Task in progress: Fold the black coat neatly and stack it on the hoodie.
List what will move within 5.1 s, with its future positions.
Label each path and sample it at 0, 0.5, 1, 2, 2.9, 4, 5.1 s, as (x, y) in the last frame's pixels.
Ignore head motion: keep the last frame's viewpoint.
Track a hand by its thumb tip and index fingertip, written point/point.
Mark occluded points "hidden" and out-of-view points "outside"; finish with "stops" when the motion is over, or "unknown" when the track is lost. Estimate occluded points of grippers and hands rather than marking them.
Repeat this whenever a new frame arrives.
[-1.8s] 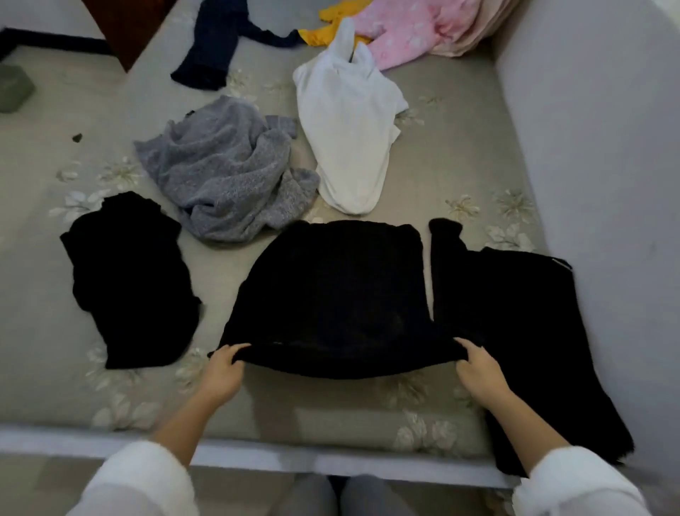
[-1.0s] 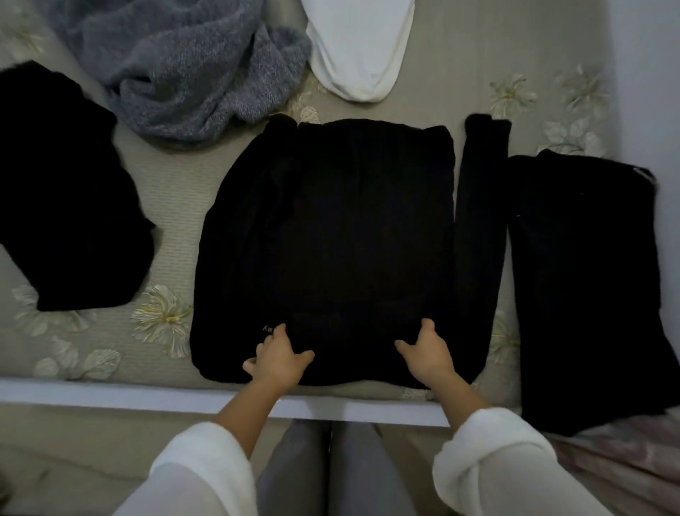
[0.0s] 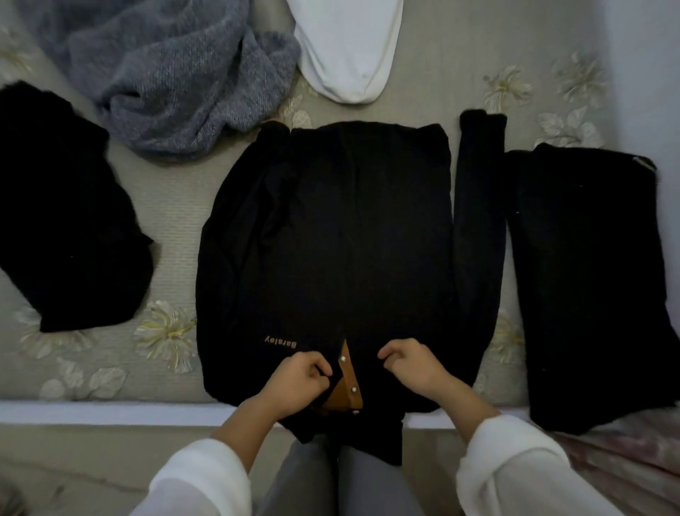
black coat with orange trim: (356, 266) (353, 255) (353, 228) (363, 215) (361, 213) (348, 242) (360, 255)
left hand: (325, 380)/(332, 377) (278, 169)/(260, 169) (270, 128)/(263, 137) (238, 123)/(218, 91) (295, 117)/(276, 76) (438, 267)/(434, 234) (415, 346)/(431, 338)
right hand: (391, 361)/(375, 358) (413, 197)/(421, 181) (438, 135)/(445, 135) (405, 149)/(421, 119) (431, 126)/(454, 106) (507, 184)/(504, 192) (414, 270)/(406, 253)

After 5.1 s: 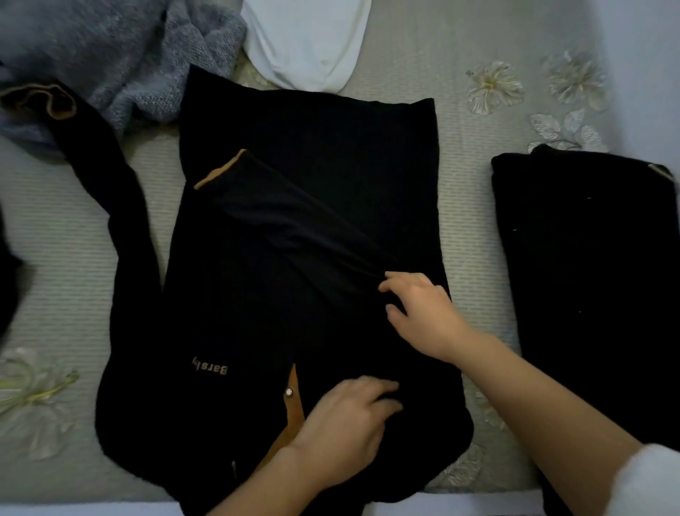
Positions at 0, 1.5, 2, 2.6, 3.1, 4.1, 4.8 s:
black coat with orange trim: (313, 282) (324, 264) (300, 272) (266, 277) (339, 265) (310, 276) (311, 276)
left hand: (384, 415)/(408, 398) (89, 268)/(79, 255) (88, 253)/(102, 266) outside (188, 273)/(197, 225) (188, 375)/(179, 344) (193, 378)/(188, 345)
right hand: (386, 302)/(376, 280) (243, 313)/(241, 261) (216, 329)/(222, 268) (219, 329)/(223, 265) (261, 286)/(241, 275) (316, 199)/(324, 200) (321, 191)/(339, 191)

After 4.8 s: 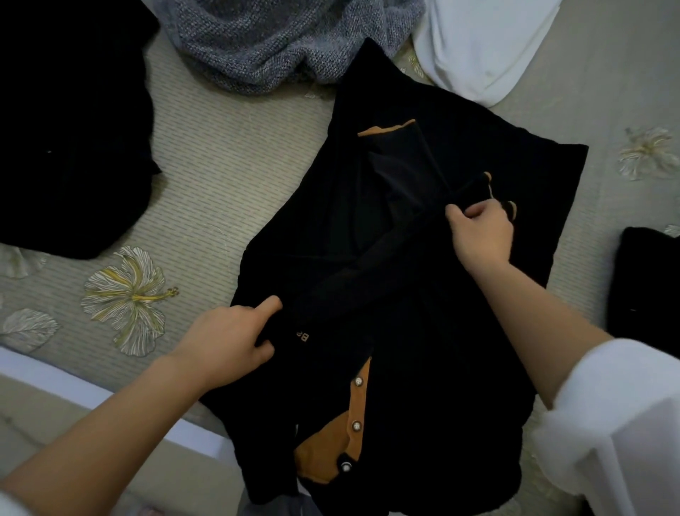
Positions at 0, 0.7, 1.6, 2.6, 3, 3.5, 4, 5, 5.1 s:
black coat with orange trim: (398, 277) (396, 281) (394, 278) (402, 297) (400, 324) (401, 334) (423, 262) (424, 237) (424, 237)
left hand: (277, 334)/(280, 301) (266, 357)/(278, 328) (283, 328)/(275, 280) (233, 487)/(270, 421) (270, 470)/(283, 448) (316, 424)/(288, 442) (411, 137)/(381, 149) (330, 228)/(308, 203) (378, 282)/(364, 247)
right hand: (452, 202)/(466, 208) (510, 214)/(512, 213) (421, 261)/(447, 224) (381, 496)/(381, 496) outside/(520, 509) (470, 501)/(478, 504) (534, 245)/(537, 252) (505, 276)/(526, 255) (484, 323)/(497, 290)

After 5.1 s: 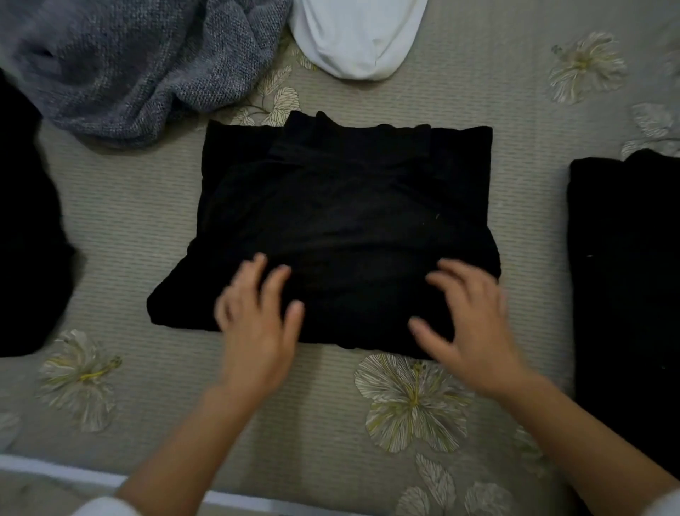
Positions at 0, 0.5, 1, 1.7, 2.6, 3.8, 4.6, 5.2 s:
black coat with orange trim: (342, 239) (342, 239) (333, 241) (258, 234) (229, 322) (225, 313) (208, 346) outside
left hand: (297, 303)/(281, 269) (352, 352)/(332, 292) (450, 344)/(465, 296) (187, 311)/(187, 292) (99, 327)/(119, 331) (173, 325)/(154, 286) (137, 388)/(142, 378) (446, 362)/(464, 310)
right hand: (416, 318)/(430, 276) (478, 333)/(445, 313) (446, 236)/(458, 224) (210, 168)/(238, 119) (339, 338)/(359, 363) (236, 300)/(228, 257) (310, 296)/(318, 285) outside

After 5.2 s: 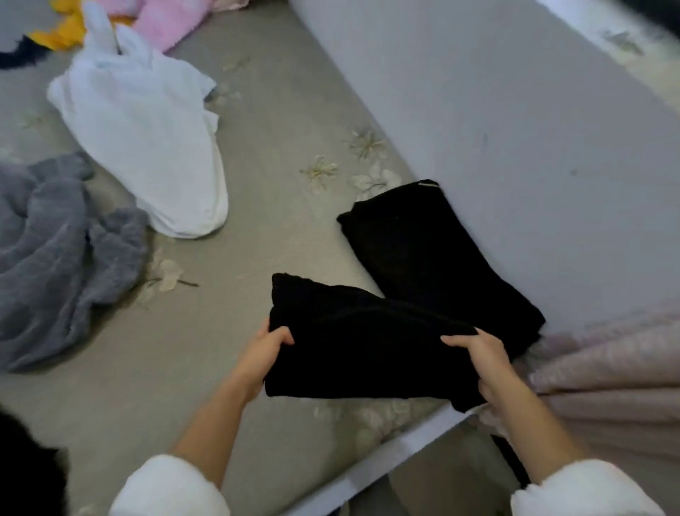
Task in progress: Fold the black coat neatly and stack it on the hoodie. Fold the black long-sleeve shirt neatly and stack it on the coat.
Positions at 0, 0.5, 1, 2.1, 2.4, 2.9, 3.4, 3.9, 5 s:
black coat with orange trim: (370, 346) (458, 260) (396, 239) stops
black long-sleeve shirt: (27, 468) (27, 468) (27, 468) (27, 468) (27, 468) (27, 450) outside outside outside
left hand: (292, 340)/(294, 317) (427, 183)/(437, 182) (406, 269)/(396, 252) outside/(43, 507) outside outside outside unknown
right hand: (440, 340)/(441, 326) (511, 296)/(518, 292) (446, 308)/(453, 287) (130, 468)/(145, 424) outside/(19, 484) outside/(10, 497) outside unknown

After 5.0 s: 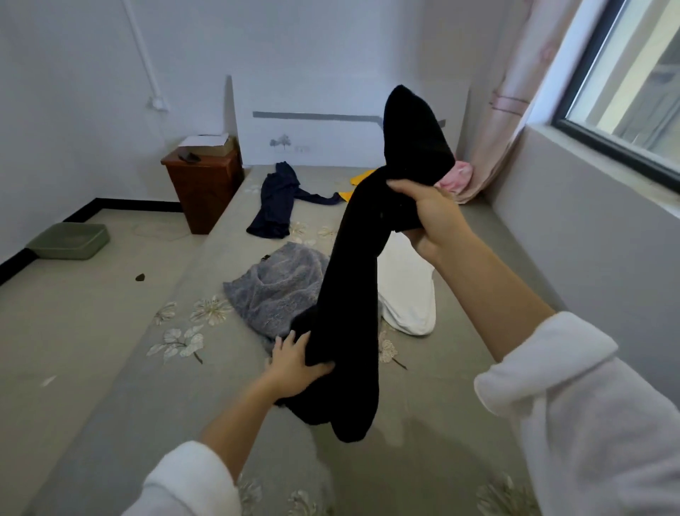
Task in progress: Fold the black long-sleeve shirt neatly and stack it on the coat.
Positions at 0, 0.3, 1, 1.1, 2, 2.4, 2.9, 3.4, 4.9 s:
black long-sleeve shirt: (351, 298) (356, 310) (345, 352) (346, 351) (359, 323) (361, 312) (378, 341) (384, 343) (427, 417)
left hand: (332, 366)/(320, 337) (313, 272)/(318, 285) (307, 262)/(323, 265) (306, 274)/(320, 272) (367, 364)/(355, 337) (375, 345)/(335, 327) (307, 287)/(321, 300) (283, 259)/(291, 253) (328, 497)/(345, 463)
right hand: (384, 187)/(386, 182) (397, 240)/(407, 219) (372, 304)/(362, 308) (368, 307)/(365, 314) (412, 252)/(398, 262) (412, 224)/(390, 235) (498, 261)/(506, 277) (467, 292)/(485, 262) (563, 473)/(542, 451)

